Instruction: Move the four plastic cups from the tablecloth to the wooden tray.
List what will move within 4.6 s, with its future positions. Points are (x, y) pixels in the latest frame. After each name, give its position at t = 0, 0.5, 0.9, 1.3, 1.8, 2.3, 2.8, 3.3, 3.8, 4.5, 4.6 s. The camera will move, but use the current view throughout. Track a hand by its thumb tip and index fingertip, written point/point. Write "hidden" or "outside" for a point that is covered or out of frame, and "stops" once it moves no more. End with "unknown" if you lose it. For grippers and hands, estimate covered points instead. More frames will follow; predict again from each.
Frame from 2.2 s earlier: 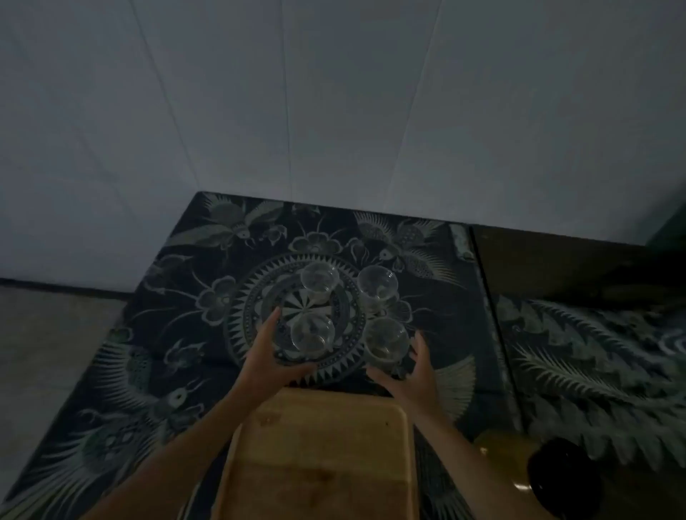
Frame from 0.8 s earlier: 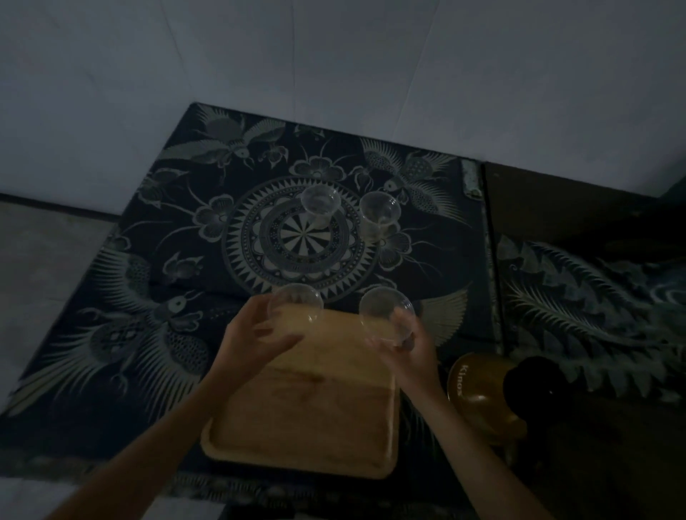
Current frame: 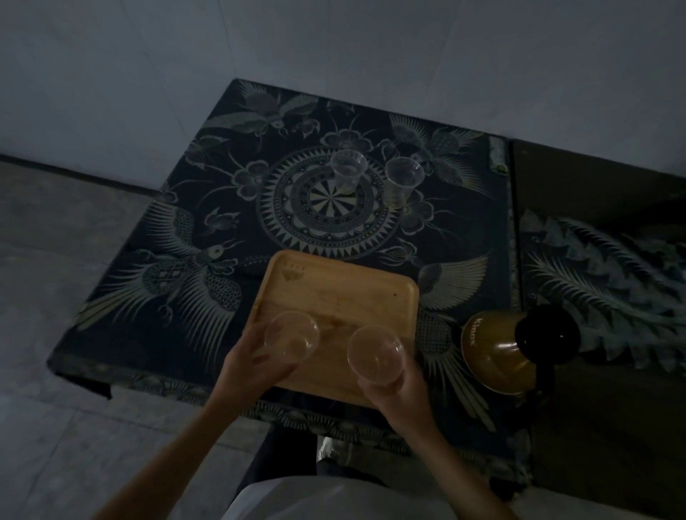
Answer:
clear plastic cup: (347, 170) (347, 170) (347, 170) (347, 170) (347, 170) (349, 170) (346, 175) (330, 213) (317, 272) stops
clear plastic cup: (402, 178) (402, 178) (402, 178) (402, 178) (402, 178) (406, 179) (411, 179) (407, 218) (388, 275) (381, 294) (381, 294)
left hand: (301, 363)/(280, 323) (302, 388)/(266, 313) (311, 366)/(273, 276) (317, 271)/(279, 202) (336, 187)/(312, 155) (354, 183)/(338, 158) (350, 188)/(338, 166) (332, 230)/(321, 201) (314, 295)/(307, 256) (312, 303)/(306, 251) (313, 304)/(303, 250)
right hand: (355, 378)/(380, 339) (350, 395)/(379, 344) (376, 384)/(415, 325) (394, 282)/(442, 245) (391, 200)/(432, 193) (386, 190)/(415, 180) (391, 193)/(417, 181) (387, 235)/(415, 212) (369, 296)/(396, 263) (363, 314)/(387, 284) (366, 319)/(389, 283)

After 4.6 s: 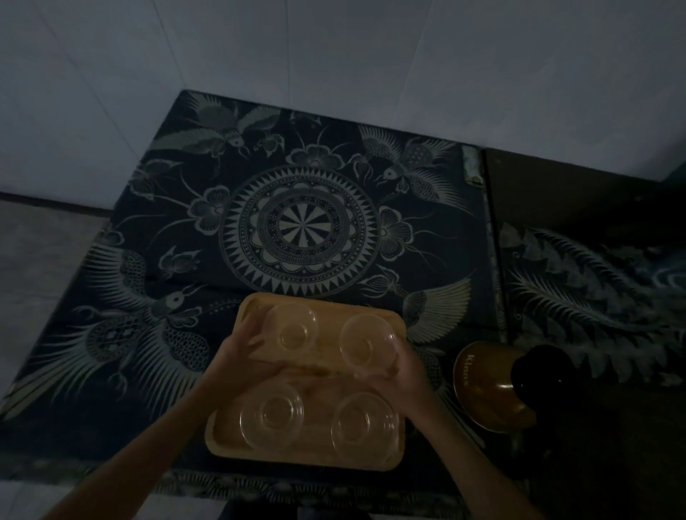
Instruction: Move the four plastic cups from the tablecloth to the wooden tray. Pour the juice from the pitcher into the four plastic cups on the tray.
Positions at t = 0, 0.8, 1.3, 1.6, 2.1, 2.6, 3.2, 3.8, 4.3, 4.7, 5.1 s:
juice pitcher with black lid: (508, 386) (508, 386) (508, 386) (508, 386) (514, 394) (505, 389) (496, 388) (482, 406) (467, 423) (468, 429) (481, 437)
left hand: (292, 363)/(276, 301) (385, 388)/(373, 279) (505, 437)/(516, 330) (534, 442)/(518, 344) (554, 433)/(504, 370) (526, 423)/(483, 373) (541, 433)/(465, 378) (517, 449)/(447, 406) (495, 472)/(423, 426) (494, 481)/(422, 433) (509, 505)/(436, 444)
right hand: (352, 373)/(374, 328) (486, 408)/(504, 370) (521, 431)/(553, 397) (533, 440)/(557, 395) (572, 421)/(570, 390) (567, 404)/(554, 383) (539, 392)/(518, 379) (535, 420)/(489, 421) (487, 443)/(435, 442) (470, 451)/(418, 448) (470, 463)/(416, 454)

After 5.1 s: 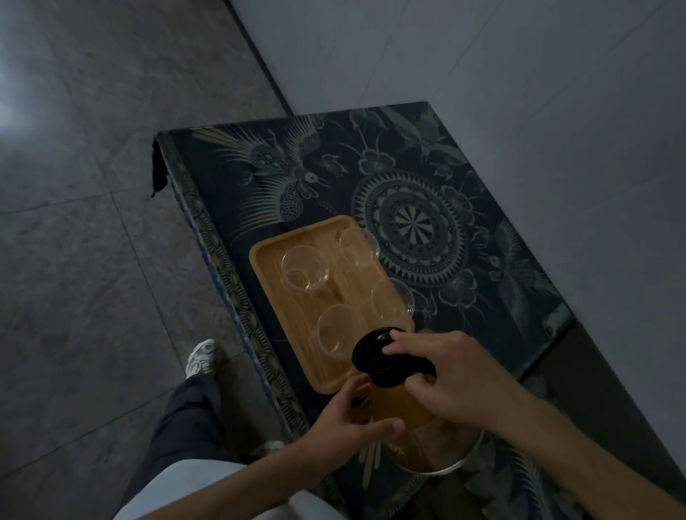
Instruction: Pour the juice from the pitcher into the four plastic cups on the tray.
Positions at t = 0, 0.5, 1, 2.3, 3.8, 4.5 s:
juice pitcher with black lid: (413, 404) (413, 403) (416, 407) (424, 419) (447, 401) (477, 373)
left hand: (409, 419)/(387, 369) (400, 405)/(385, 365) (403, 407)/(387, 367) (407, 423)/(397, 370) (444, 412)/(427, 341) (487, 388)/(466, 336)
right hand: (412, 375)/(381, 346) (406, 366)/(376, 334) (409, 360)/(380, 331) (415, 356)/(384, 324) (471, 364)/(438, 324) (523, 359)/(498, 316)

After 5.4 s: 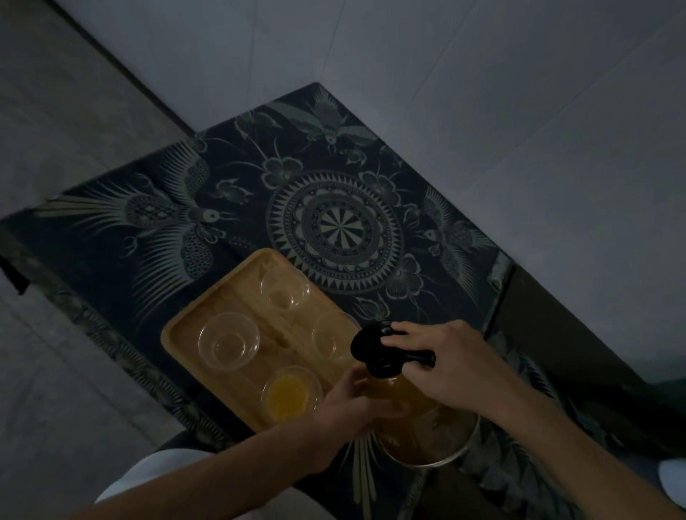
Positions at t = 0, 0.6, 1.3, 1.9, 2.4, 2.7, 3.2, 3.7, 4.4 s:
juice pitcher with black lid: (414, 399) (411, 390) (406, 383) (412, 393) (420, 400) (422, 401) (422, 398) (423, 398) (425, 391)
left hand: (408, 403)/(384, 360) (403, 397)/(388, 361) (401, 393)/(386, 357) (404, 405)/(388, 367) (410, 414)/(395, 379) (413, 415)/(400, 380) (414, 414)/(404, 381) (413, 419)/(406, 386) (420, 400)/(397, 357)
right hand: (409, 360)/(378, 336) (397, 346)/(367, 329) (392, 342)/(363, 325) (395, 347)/(367, 329) (401, 348)/(372, 330) (401, 349)/(371, 331) (398, 348)/(368, 329) (400, 348)/(370, 329) (414, 353)/(380, 328)

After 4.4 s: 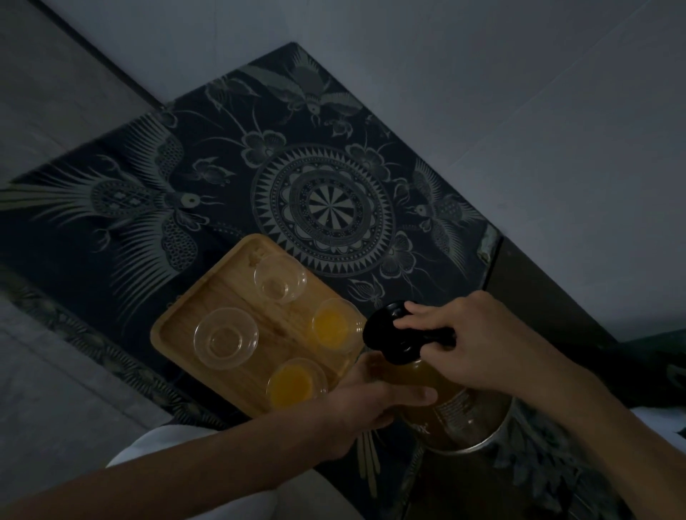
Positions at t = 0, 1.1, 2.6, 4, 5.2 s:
juice pitcher with black lid: (437, 382) (376, 310) (365, 296) (375, 292) (379, 296)
left hand: (434, 393)/(403, 345) (372, 314)/(343, 277) (354, 301)/(336, 287) (360, 297)/(348, 288) (360, 297)/(345, 292)
right hand: (426, 345)/(389, 320) (362, 264)/(323, 243) (328, 248)/(295, 243) stops

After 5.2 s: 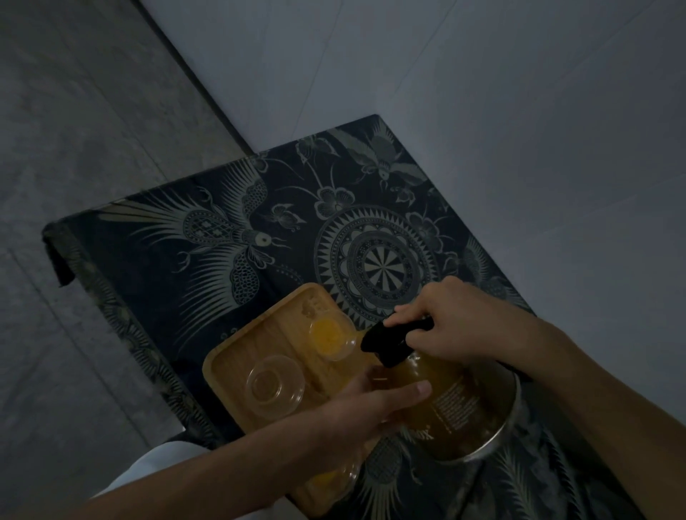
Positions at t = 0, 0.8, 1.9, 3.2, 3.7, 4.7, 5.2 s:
juice pitcher with black lid: (446, 392) (456, 397) (399, 489) (355, 496) (359, 494) (367, 493) (371, 484)
left hand: (428, 390)/(402, 371) (443, 392)/(404, 358) (391, 496)/(347, 421) unknown
right hand: (408, 331)/(374, 320) (427, 329)/(390, 308) (378, 440)/(332, 406) (310, 418)/(275, 398) (311, 416)/(279, 399) (319, 406)/(294, 395) (321, 398)/(297, 388)

